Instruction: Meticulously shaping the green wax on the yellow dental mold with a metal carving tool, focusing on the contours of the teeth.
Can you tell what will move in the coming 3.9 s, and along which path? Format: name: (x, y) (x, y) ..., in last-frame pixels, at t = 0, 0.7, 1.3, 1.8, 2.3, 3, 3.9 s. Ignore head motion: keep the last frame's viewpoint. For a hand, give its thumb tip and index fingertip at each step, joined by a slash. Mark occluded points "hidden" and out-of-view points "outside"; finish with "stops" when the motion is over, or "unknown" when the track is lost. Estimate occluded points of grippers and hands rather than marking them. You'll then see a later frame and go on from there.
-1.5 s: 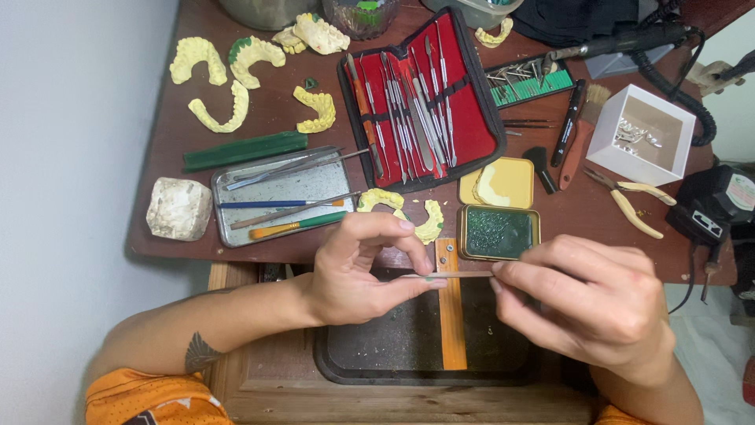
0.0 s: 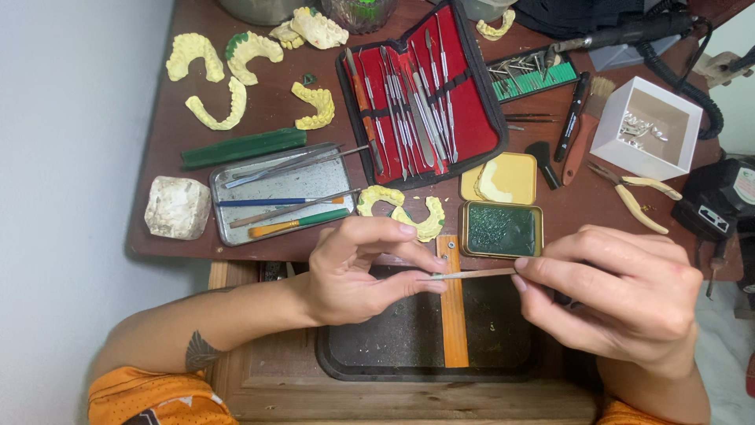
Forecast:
thin metal file: (472, 274) (481, 279) (480, 280) (489, 276) (469, 275) (499, 261) (481, 271)
left hand: (438, 291)/(408, 234) (434, 288)/(405, 225) (432, 289)/(401, 225) (432, 290)/(393, 219) (425, 292)/(388, 223) (432, 279)/(410, 270) (434, 288)/(413, 259)
right hand: (515, 269)/(525, 268) (526, 273)/(533, 275) (522, 269)/(534, 276) (532, 262)/(547, 272) (511, 271)/(520, 268) (549, 253)/(561, 251) (525, 261)/(536, 262)

